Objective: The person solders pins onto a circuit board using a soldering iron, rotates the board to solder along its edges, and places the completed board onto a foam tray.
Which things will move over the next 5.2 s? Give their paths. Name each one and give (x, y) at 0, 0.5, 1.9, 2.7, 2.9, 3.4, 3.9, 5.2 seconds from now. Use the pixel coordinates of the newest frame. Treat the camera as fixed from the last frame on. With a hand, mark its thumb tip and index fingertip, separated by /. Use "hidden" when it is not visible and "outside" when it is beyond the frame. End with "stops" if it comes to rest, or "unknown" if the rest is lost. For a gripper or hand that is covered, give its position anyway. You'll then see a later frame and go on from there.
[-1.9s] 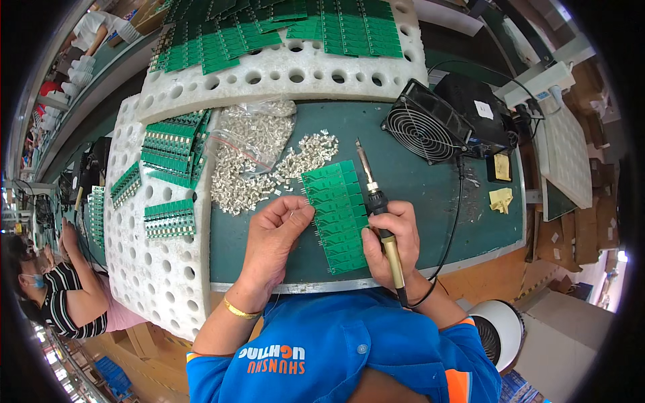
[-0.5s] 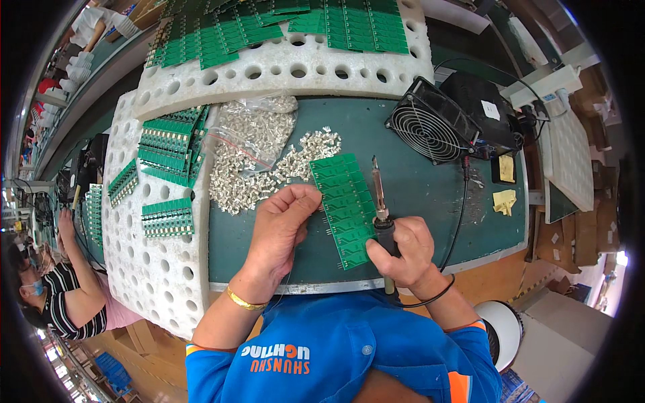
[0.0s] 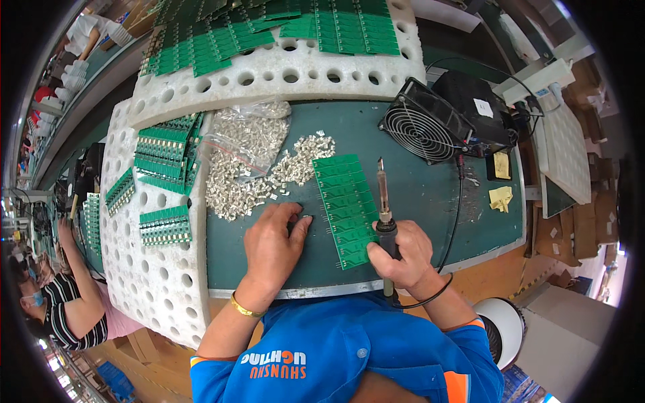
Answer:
green circuit board panel: (347, 210) (348, 209) (343, 220) (350, 223) (350, 223) (348, 223) (353, 205) (354, 213)
soldering iron: (386, 229) (387, 236) (372, 246) (367, 252) (368, 251) (381, 245) (332, 230) (352, 230)
thin solder wire: hidden (297, 230) hidden (322, 243) (323, 243) (324, 243) hidden hidden
left hand: (304, 218)/(297, 212) (313, 228)/(311, 223) (332, 251)/(334, 239) (334, 254)/(332, 235) (335, 256)/(332, 235) (337, 257)/(327, 240) (338, 254)/(327, 236) (336, 252)/(335, 253)
right hand: (373, 245)/(369, 246) (372, 250)/(370, 254) (368, 259)/(366, 262) (370, 269)/(369, 266) (372, 271)/(369, 267) (376, 271)/(372, 263) (334, 258)/(330, 252) (352, 257)/(348, 245)

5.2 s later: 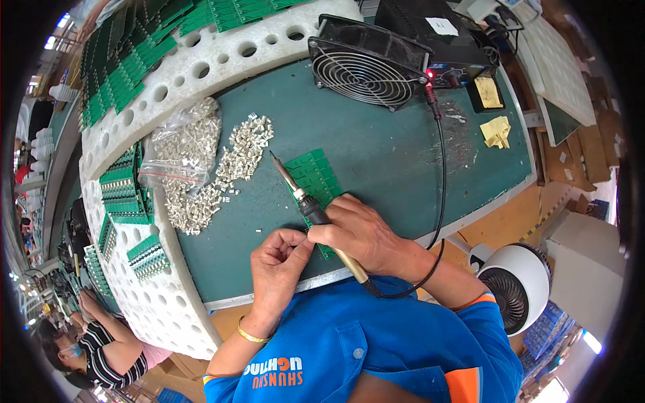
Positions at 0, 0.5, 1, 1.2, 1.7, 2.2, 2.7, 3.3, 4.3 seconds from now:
soldering iron: (315, 214) (375, 229) (376, 266) (374, 266) (372, 266) (372, 265) (376, 266) (377, 268) (375, 276)
right hand: (325, 243)/(313, 233) (385, 285)/(378, 238) (384, 276)/(378, 276) (383, 275)/(375, 277) (380, 278)/(373, 278) (380, 279)/(373, 276) (385, 276)/(378, 276) (387, 280)/(379, 278) (377, 288)/(372, 285)

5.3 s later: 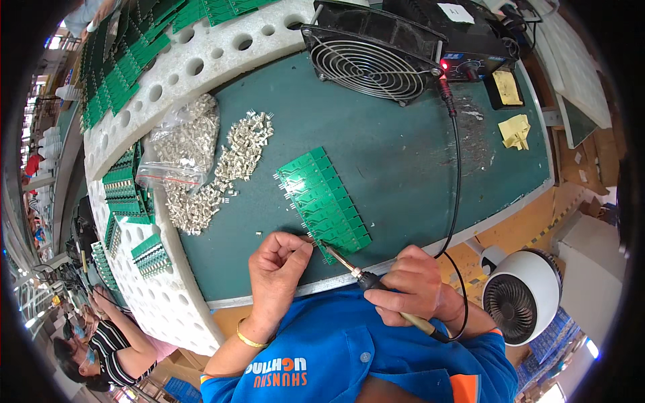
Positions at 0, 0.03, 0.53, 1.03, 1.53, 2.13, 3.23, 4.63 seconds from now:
soldering iron: (374, 284) (374, 285) (386, 280) (397, 269) (391, 268) (389, 262) (404, 258) (388, 230)
right hand: (377, 293)/(370, 295) (377, 294)/(369, 295) (388, 288)/(381, 291) (411, 281)/(399, 285) (409, 282)/(392, 288) (405, 276)/(390, 280) (418, 272)/(406, 276) (381, 228)/(386, 228)

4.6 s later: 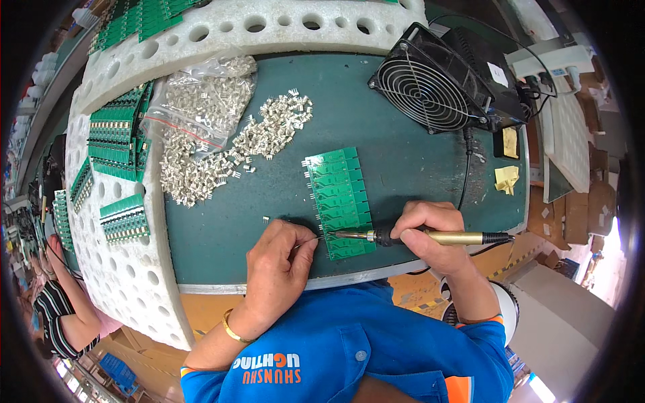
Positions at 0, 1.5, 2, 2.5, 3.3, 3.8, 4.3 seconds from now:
green circuit board panel: (340, 203) (340, 203) (340, 203) (340, 203) (340, 203) (340, 203) (323, 192)
soldering iron: (403, 237) (400, 230) (400, 228) (400, 231) (383, 234) (371, 225) (385, 201)
thin solder wire: (319, 238) (320, 238) (320, 236) (321, 237) (298, 241) (306, 244) (279, 239)
left hand: (312, 241)/(307, 242) (313, 242)/(310, 242) (314, 240)/(311, 240) (315, 241)/(313, 240) (305, 242)/(296, 241) (323, 252)/(318, 233) (302, 247)/(299, 223)
right hand: (398, 234)/(401, 235) (392, 230)/(395, 230) (392, 229)/(396, 228) (390, 231)/(395, 230) (377, 273)/(380, 246) (358, 263)/(366, 240) (352, 251)/(368, 218)

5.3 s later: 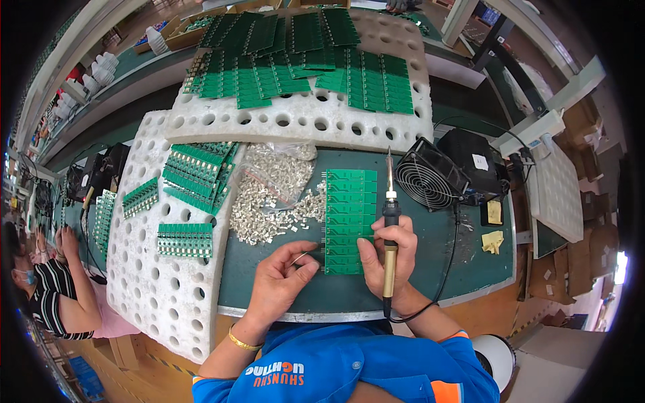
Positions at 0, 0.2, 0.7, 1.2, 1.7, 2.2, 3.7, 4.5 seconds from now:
green circuit board panel: (350, 221) (351, 221) (350, 223) (349, 226) (347, 228) (346, 225) (337, 233) (337, 233)
soldering iron: (390, 224) (391, 220) (390, 222) (388, 226) (386, 226) (387, 225) (377, 227) (376, 226)
left hand: (315, 266)/(314, 246) (307, 262)/(305, 252) (313, 273)/(309, 264) (310, 269)/(307, 265) (304, 265)/(300, 263) (308, 265)/(310, 258) stops

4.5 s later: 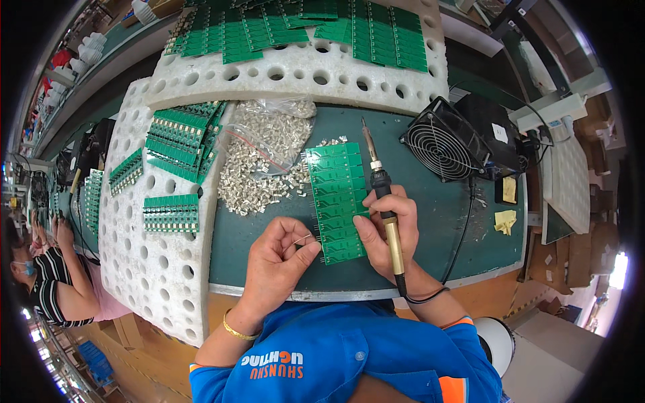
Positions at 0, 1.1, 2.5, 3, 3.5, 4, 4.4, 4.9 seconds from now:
green circuit board panel: (339, 203) (338, 202) (340, 202) (340, 201) (339, 207) (344, 221) (339, 224) (348, 208)
soldering iron: (384, 196) (380, 198) (382, 196) (382, 197) (377, 206) (370, 225) (368, 242) (341, 237)
thin solder wire: (302, 239) (301, 237) (301, 236) (303, 238) (309, 243) (318, 252) (315, 255) (314, 258)
left hand: (318, 245)/(306, 236) (317, 245)/(306, 240) (318, 243)/(307, 238) (320, 246)/(311, 234) (323, 252)/(313, 235) (327, 261)/(315, 253) (325, 262)/(317, 261) (326, 262)/(318, 262)
right hand: (355, 218)/(374, 202) (353, 218)/(369, 203) (358, 216)/(374, 203) (357, 215)/(370, 203) (360, 219)/(368, 209) (361, 241)/(362, 224) (353, 255)/(362, 246) (328, 261)/(333, 247)

